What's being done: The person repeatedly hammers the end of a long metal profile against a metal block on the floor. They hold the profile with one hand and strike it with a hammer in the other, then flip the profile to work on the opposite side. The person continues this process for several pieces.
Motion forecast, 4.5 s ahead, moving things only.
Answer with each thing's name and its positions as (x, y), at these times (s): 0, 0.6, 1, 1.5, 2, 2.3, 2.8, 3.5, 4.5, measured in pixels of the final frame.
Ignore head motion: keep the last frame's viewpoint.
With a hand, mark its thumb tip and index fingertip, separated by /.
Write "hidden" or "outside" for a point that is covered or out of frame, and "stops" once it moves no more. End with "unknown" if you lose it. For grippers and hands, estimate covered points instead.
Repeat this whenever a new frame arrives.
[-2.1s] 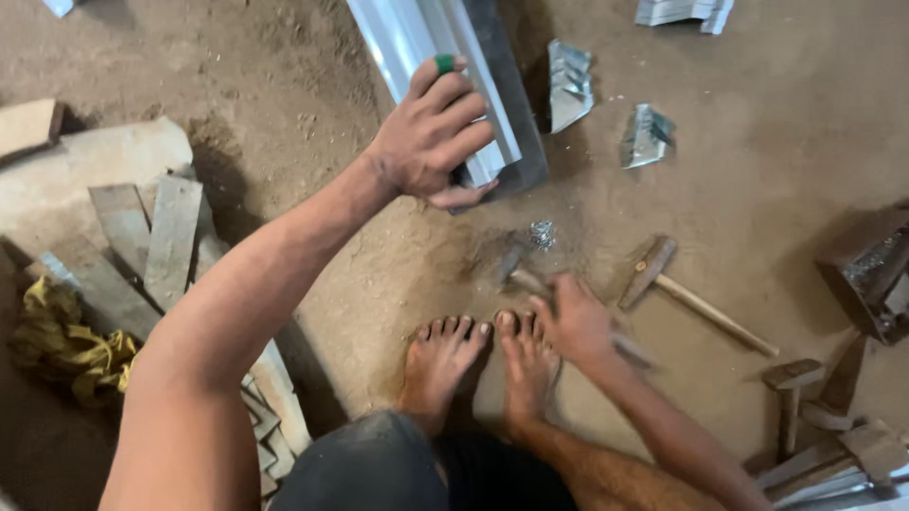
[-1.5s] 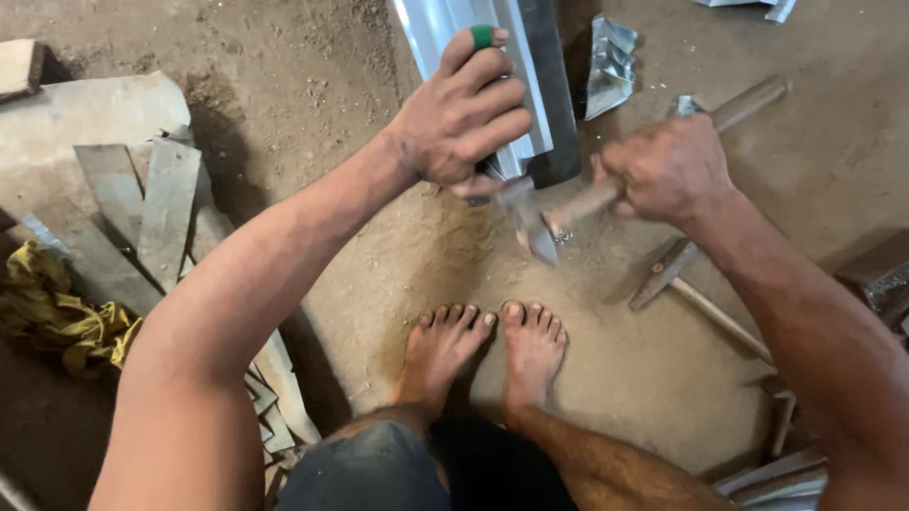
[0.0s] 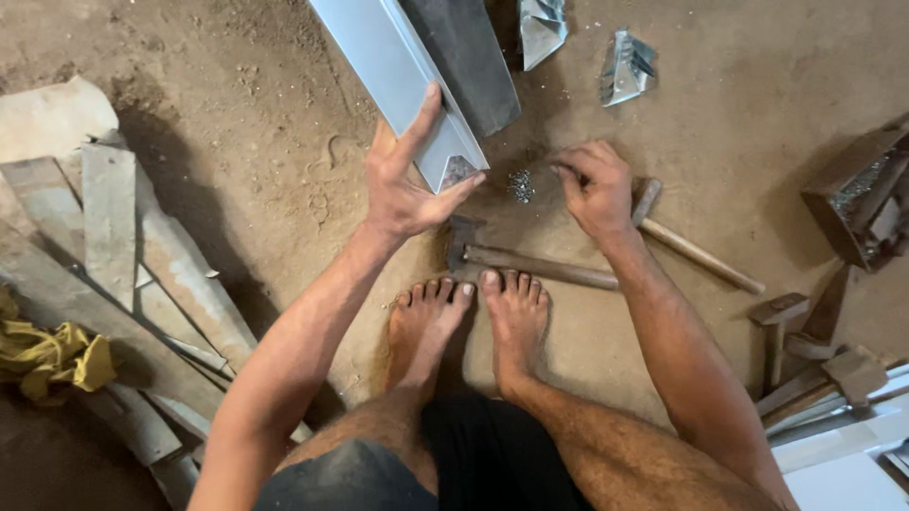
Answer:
long folded metal profile: (398, 82) (400, 87) (401, 99) (379, 101) (375, 98) (382, 96) (393, 95) (396, 93) (403, 81)
long-headed hammer with light wooden handle: (682, 246) (682, 246) (682, 246) (682, 246) (682, 246) (647, 249) (563, 239) (543, 229) (736, 326)
left hand: (476, 181)/(433, 88) (478, 177)/(435, 87) (474, 184)/(432, 98) (463, 190)/(413, 102) (453, 180)/(404, 88) (460, 177)/(412, 87) (460, 174)/(424, 87) (464, 177)/(423, 89) (470, 171)/(427, 86)
right hand: (553, 166)/(549, 153) (538, 178)/(534, 170) (539, 183)/(542, 175) (485, 195)/(486, 178) (589, 201)/(618, 166) (648, 274)/(673, 257) (573, 264)/(574, 226) (550, 252)/(575, 250) (623, 292)/(652, 258)

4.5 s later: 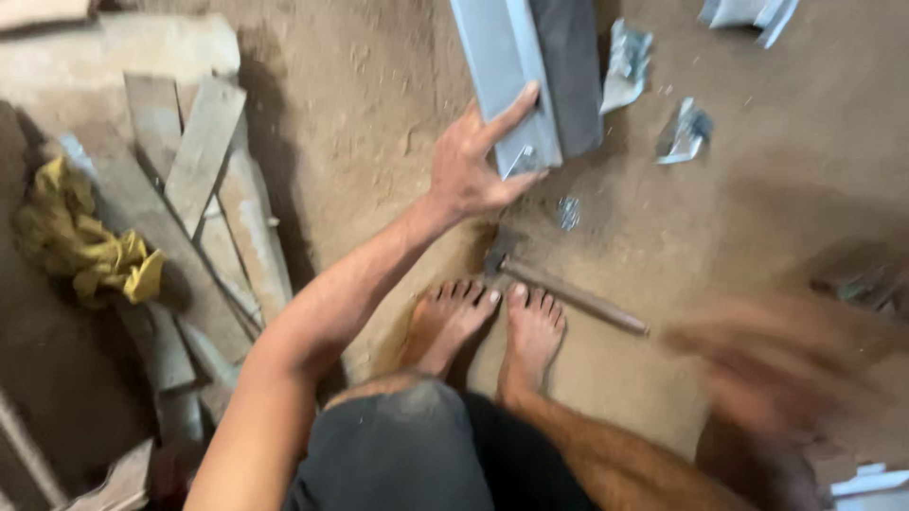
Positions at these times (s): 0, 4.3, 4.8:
long folded metal profile: (506, 78) (572, 118) (578, 115)
long-headed hammer with light wooden handle: (774, 355) (661, 279) (638, 222)
left hand: (536, 175)/(530, 87) (545, 173)/(604, 76) (555, 162)/(604, 78)
right hand: (668, 308)/(700, 285) (641, 343)/(643, 338) (643, 295)/(654, 304)

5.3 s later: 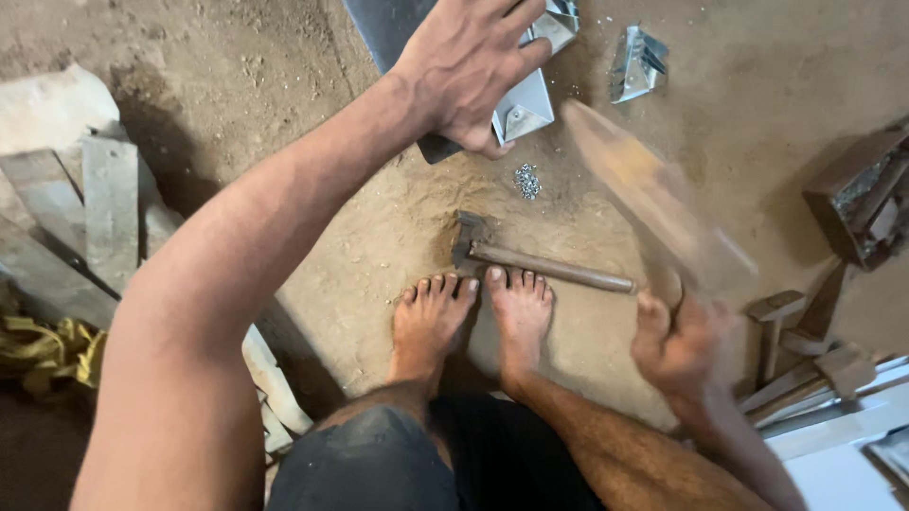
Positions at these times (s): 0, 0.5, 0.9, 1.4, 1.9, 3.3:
long-headed hammer with light wooden handle: (656, 234) (755, 295) (802, 368) (606, 218) (612, 207) (732, 321)
right hand: (647, 282)/(651, 254) (628, 288)/(644, 273) (798, 345)/(808, 319) (613, 269)/(626, 248) (601, 239)/(611, 220) (722, 300)/(713, 269)

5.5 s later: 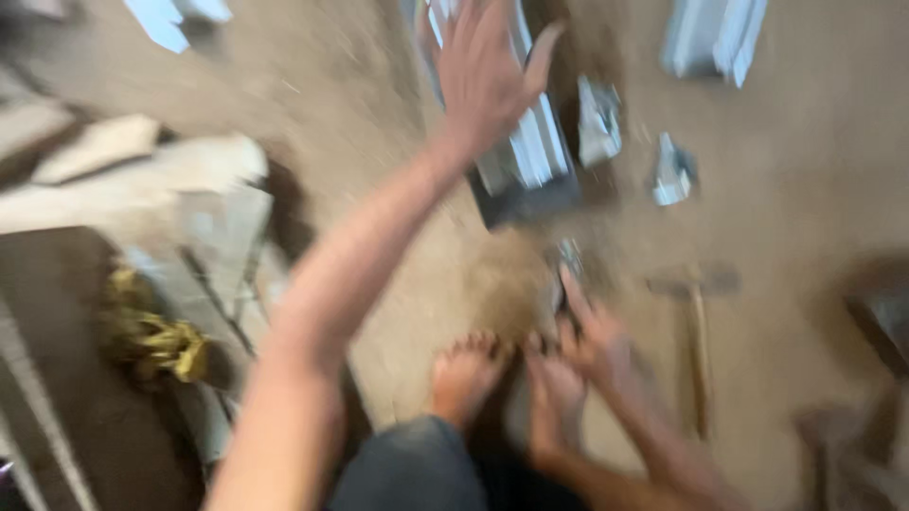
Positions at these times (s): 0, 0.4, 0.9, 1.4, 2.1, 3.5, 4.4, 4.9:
long folded metal profile: (504, 99) outside (283, 5) stops
long folded metal profile: (714, 38) (714, 38) (714, 38) (714, 38) outside (489, 64) (514, 126) (510, 120)
long folded metal profile: (163, 20) (163, 20) outside outside outside hidden hidden hidden
small dark-headed hammer: (571, 315) (540, 310) (540, 301) (533, 304) (579, 347) stops
small triangular metal end cap: hidden hidden hidden hidden hidden (618, 217) (596, 267) (587, 268)
left hand: (523, 35)/outside (312, 76)/(235, 11) outside outside (465, 201)/(472, 181) (505, 227)/(551, 169) (527, 254)/(572, 197) (533, 229)/(550, 210)
right hand: (562, 315)/(567, 268) (539, 313)/(541, 281) (549, 305)/(553, 263) (555, 312)/(570, 257) (681, 89)/(672, 26) (623, 232)/(640, 216) (580, 260)/(609, 222) (567, 276)/(589, 240)

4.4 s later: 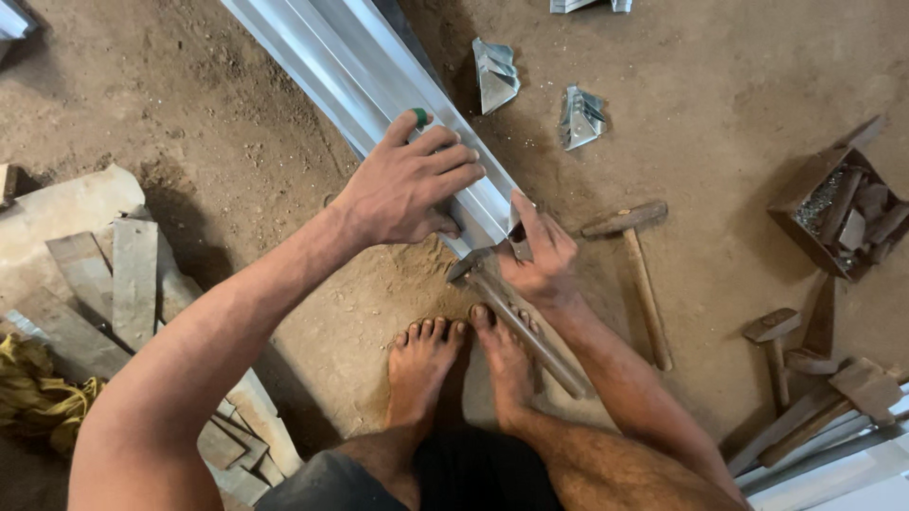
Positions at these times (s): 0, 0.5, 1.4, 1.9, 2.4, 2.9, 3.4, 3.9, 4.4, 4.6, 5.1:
long folded metal profile: (372, 106) (370, 99) (354, 94) (356, 91) (379, 129) (373, 125) (368, 127) (373, 146) (379, 150) (379, 153) (344, 162)
small dark-headed hammer: (518, 319) (518, 319) (503, 287) (568, 295) (573, 230) (554, 222) (541, 281) (515, 297) stops
small triangular metal end cap: (518, 236) (513, 238) hidden hidden hidden hidden hidden (437, 242) (431, 220) (432, 219) (394, 228)
left hand: (449, 237)/(479, 169) (449, 210)/(460, 187) (443, 207)/(419, 162) (434, 203)/(415, 149) (465, 236)/(452, 200) (467, 226)/(450, 191) (470, 232)/(471, 178) (446, 245)/(418, 189) (452, 223)/(406, 151) (453, 223)/(408, 151) (421, 234)/(370, 158)
right hand: (504, 231)/(520, 188) (496, 250)/(509, 210) (491, 310)/(505, 289) (555, 298)/(565, 283) (560, 244)/(560, 236) (536, 201)/(556, 205) (543, 284)/(548, 266) (438, 230)/(443, 235) (530, 212)/(522, 200) (525, 220)/(514, 212) (467, 228)/(466, 218)

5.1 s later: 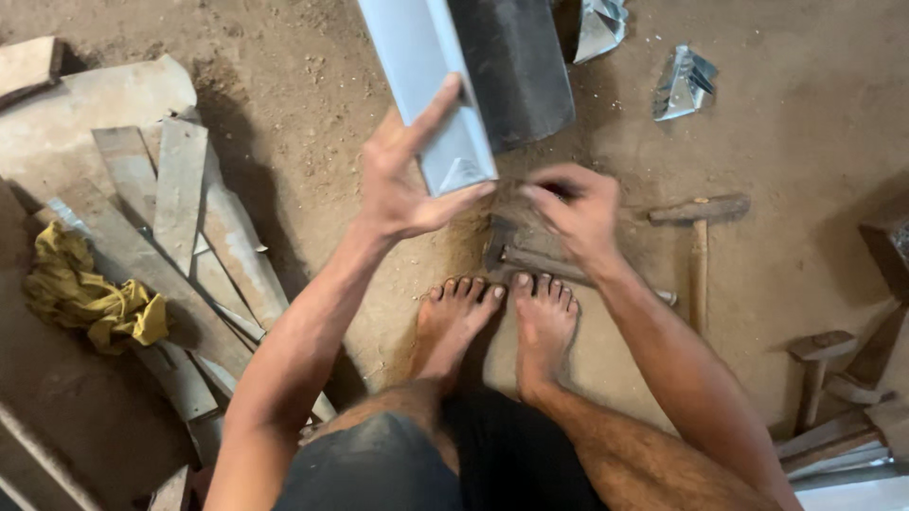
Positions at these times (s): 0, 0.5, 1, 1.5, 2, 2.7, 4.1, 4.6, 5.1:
long folded metal profile: (425, 88) (444, 85) (466, 80) (471, 82) (468, 78) (469, 81) (533, 84) (536, 74) (538, 64)
long-headed hammer with light wooden handle: (700, 255) (700, 255) (677, 257) (630, 269) (584, 212) (622, 246) (680, 243) stops
small triangular metal end cap: (462, 175) (479, 169) (497, 154) (500, 150) (494, 154) (496, 150) (512, 132) (529, 127) (545, 123)
left hand: (488, 186)/(451, 88) (511, 176)/(475, 74) (518, 166)/(490, 69) (511, 161)/(490, 65) (515, 163)/(494, 72) (515, 158)/(490, 67) (516, 114)/(555, 32) unknown
right hand: (529, 187)/(530, 176) (673, 245)/(734, 225) (670, 306)/(684, 289) (606, 262)/(612, 241) (607, 262)/(627, 253) (612, 256)/(616, 251) (581, 188)/(578, 177) (577, 175)/(584, 168) (540, 137)/(587, 61)

